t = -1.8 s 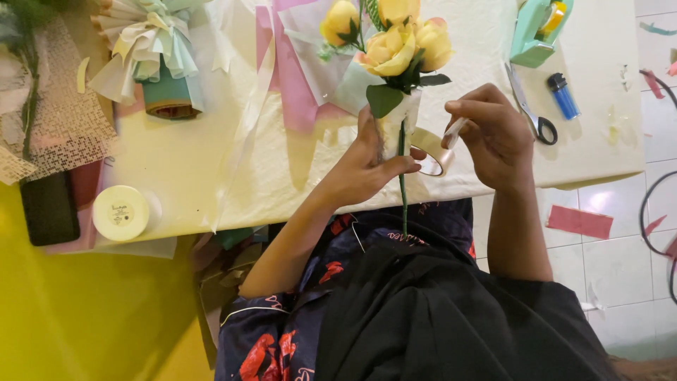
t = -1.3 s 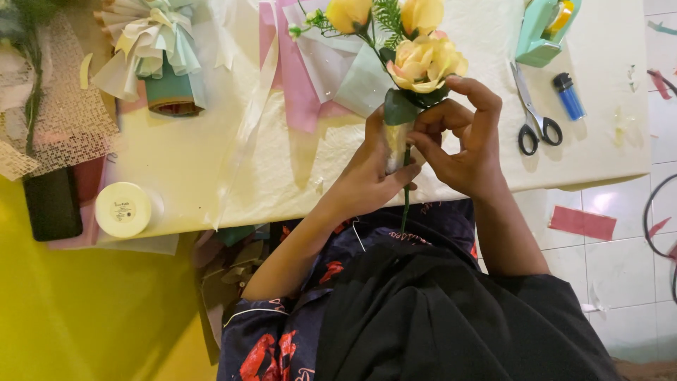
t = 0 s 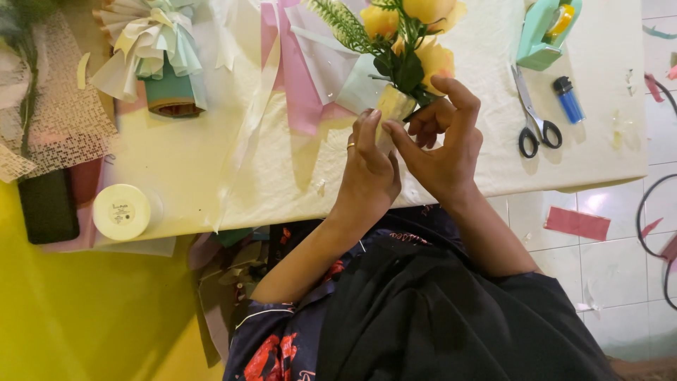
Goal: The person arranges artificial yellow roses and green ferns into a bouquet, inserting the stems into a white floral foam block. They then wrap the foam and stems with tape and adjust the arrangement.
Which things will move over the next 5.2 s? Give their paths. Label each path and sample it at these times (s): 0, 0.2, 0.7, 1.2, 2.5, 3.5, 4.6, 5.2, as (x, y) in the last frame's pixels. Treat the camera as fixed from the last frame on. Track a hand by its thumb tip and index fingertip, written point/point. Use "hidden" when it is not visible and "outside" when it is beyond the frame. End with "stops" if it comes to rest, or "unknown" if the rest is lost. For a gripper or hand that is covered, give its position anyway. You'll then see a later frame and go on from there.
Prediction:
yellow rose and fern bouquet with foam block: (403, 72) (410, 73) (398, 68) (397, 72) (397, 60) (380, 86) (405, 100) (389, 98)
roll of clear tape: (443, 161) (443, 161) (443, 161) (443, 161) (382, 157) (445, 171) (442, 171) (428, 185)
left hand: (389, 150)/(373, 111) (385, 153)/(386, 125) (385, 136)/(374, 106) (391, 136)/(373, 105) (367, 142)/(367, 80) (363, 147)/(355, 111) (381, 174)/(378, 139) (387, 166)/(373, 132)
right hand: (388, 122)/(440, 78) (392, 120)/(451, 77) (391, 133)/(441, 75) (397, 139)/(436, 96) (398, 160)/(384, 140) (397, 149)/(394, 153) (399, 158)/(402, 158) (387, 147)/(398, 145)

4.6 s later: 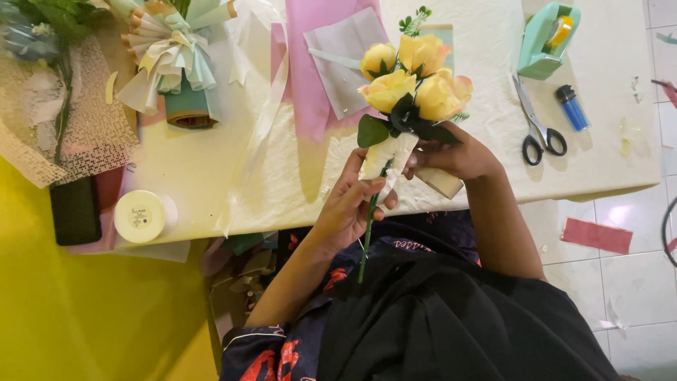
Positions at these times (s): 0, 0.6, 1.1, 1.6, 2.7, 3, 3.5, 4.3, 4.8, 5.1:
yellow rose and fern bouquet with foam block: (404, 111) (390, 109) (398, 125) (364, 114) (365, 100) (370, 103) (369, 106) (361, 87) (342, 106) (333, 107)
roll of clear tape: (440, 178) (427, 192) (436, 190) (418, 155) (435, 173) (424, 168) (424, 167) (424, 165) (428, 171) (422, 171)
left hand: (382, 182)/(379, 148) (389, 173)/(375, 142) (389, 185)/(362, 138) (372, 188)/(357, 159) (362, 183)/(364, 147) (363, 183)/(373, 153) (366, 149)/(359, 116) (372, 144)/(369, 136) (348, 144)/(357, 138) (341, 140)/(354, 136)
right hand: (399, 166)/(402, 166) (388, 156)/(399, 154) (394, 190)/(398, 168) (404, 182)/(395, 161) (400, 158)/(408, 167) (397, 151)/(390, 147) (386, 149)/(387, 129) (400, 154)/(389, 170) (397, 162)/(396, 178) (394, 157)/(399, 181)

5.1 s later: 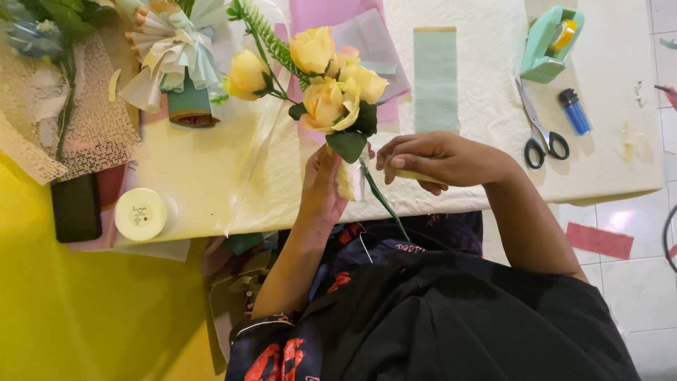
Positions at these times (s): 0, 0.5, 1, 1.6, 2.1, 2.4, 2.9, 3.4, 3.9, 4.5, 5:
yellow rose and fern bouquet with foam block: (333, 109) (345, 106) (382, 83) (372, 97) (338, 82) (338, 88) (344, 102) (332, 100) (343, 106) (371, 85) (351, 86)
roll of clear tape: (421, 174) (410, 175) (403, 179) (396, 185) (399, 166) (409, 168) (407, 171) hidden hidden hidden (386, 163)
left hand: (341, 142)/(354, 138) (343, 140)/(362, 130) (380, 143)/(367, 120) (376, 145)/(349, 138) (353, 119)/(343, 118) (355, 133)/(345, 115) (372, 148)/(355, 145) (353, 148)/(339, 130) (342, 158)/(360, 114) (355, 122)/(363, 116) (349, 122)/(339, 117)
right hand: (393, 159)/(398, 184) (380, 160)/(371, 169) (397, 145)/(394, 146) (385, 174)/(377, 139) (385, 156)/(377, 170) (381, 159)/(380, 172) (378, 169)/(380, 182) (390, 163)/(402, 172) (378, 152)/(379, 162) (373, 151)/(378, 152) (361, 173)/(360, 161)

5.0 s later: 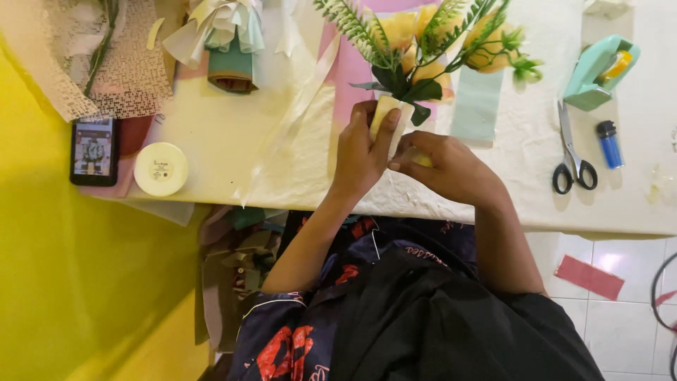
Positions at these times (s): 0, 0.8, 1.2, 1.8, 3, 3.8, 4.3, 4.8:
yellow rose and fern bouquet with foam block: (404, 76) (428, 62) (422, 74) (417, 78) (421, 72) (454, 72) (417, 44) (414, 62)
roll of clear tape: (422, 160) (454, 164) (459, 163) (466, 162) (464, 160) (463, 165) (455, 130) (466, 157)
left hand: (396, 111)/(382, 106) (392, 78)/(422, 102) (424, 126)/(424, 99) (414, 118)/(413, 100) (448, 153)/(448, 98) (422, 147)/(408, 89) (403, 113)/(394, 87) (403, 129)/(398, 108)
right hand: (395, 165)/(395, 154) (434, 140)/(425, 146) (438, 146)/(432, 152) (444, 141)/(439, 154) (426, 133)/(434, 139) (431, 143)/(433, 148) (426, 140)/(427, 109) (438, 138)/(437, 131)

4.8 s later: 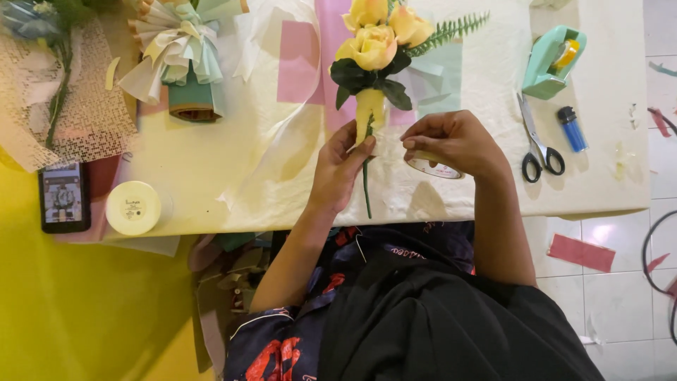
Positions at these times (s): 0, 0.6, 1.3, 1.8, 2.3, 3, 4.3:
yellow rose and fern bouquet with foam block: (373, 74) (403, 78) (382, 70) (370, 73) (363, 86) (352, 88) (355, 89)
roll of clear tape: (435, 162) (424, 161) (412, 162) hidden hidden (422, 176) hidden
left hand: (371, 141)/(365, 119) (371, 138)/(368, 123) (364, 134)/(365, 132) (378, 126)/(365, 137) (370, 137)/(372, 128) (367, 132)/(365, 153) (336, 110)/(378, 119)
right hand: (406, 147)/(405, 139) (397, 151)/(391, 135) (389, 151)/(388, 131) (396, 184)/(413, 132) (409, 170)/(396, 168) (383, 165)/(384, 176) (374, 159)/(384, 150)

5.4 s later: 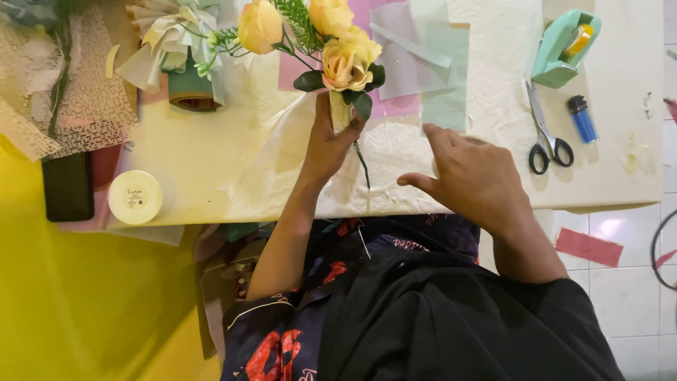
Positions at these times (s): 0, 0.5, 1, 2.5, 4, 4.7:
yellow rose and fern bouquet with foam block: (336, 74) (348, 70) (342, 86) (360, 80) (364, 58) (379, 72)
roll of clear tape: (471, 145) (446, 172) hidden hidden hidden hidden
left hand: (362, 116)/(347, 100) (369, 113)/(351, 89) (365, 121)/(376, 97) (357, 117)/(373, 112) (369, 117)/(363, 105) (368, 123)/(383, 117)
right hand: (404, 178)/(427, 131) (431, 184)/(406, 139) (446, 161)/(455, 167) (418, 156)/(420, 165) (395, 144)/(398, 160) (402, 152)/(405, 165)

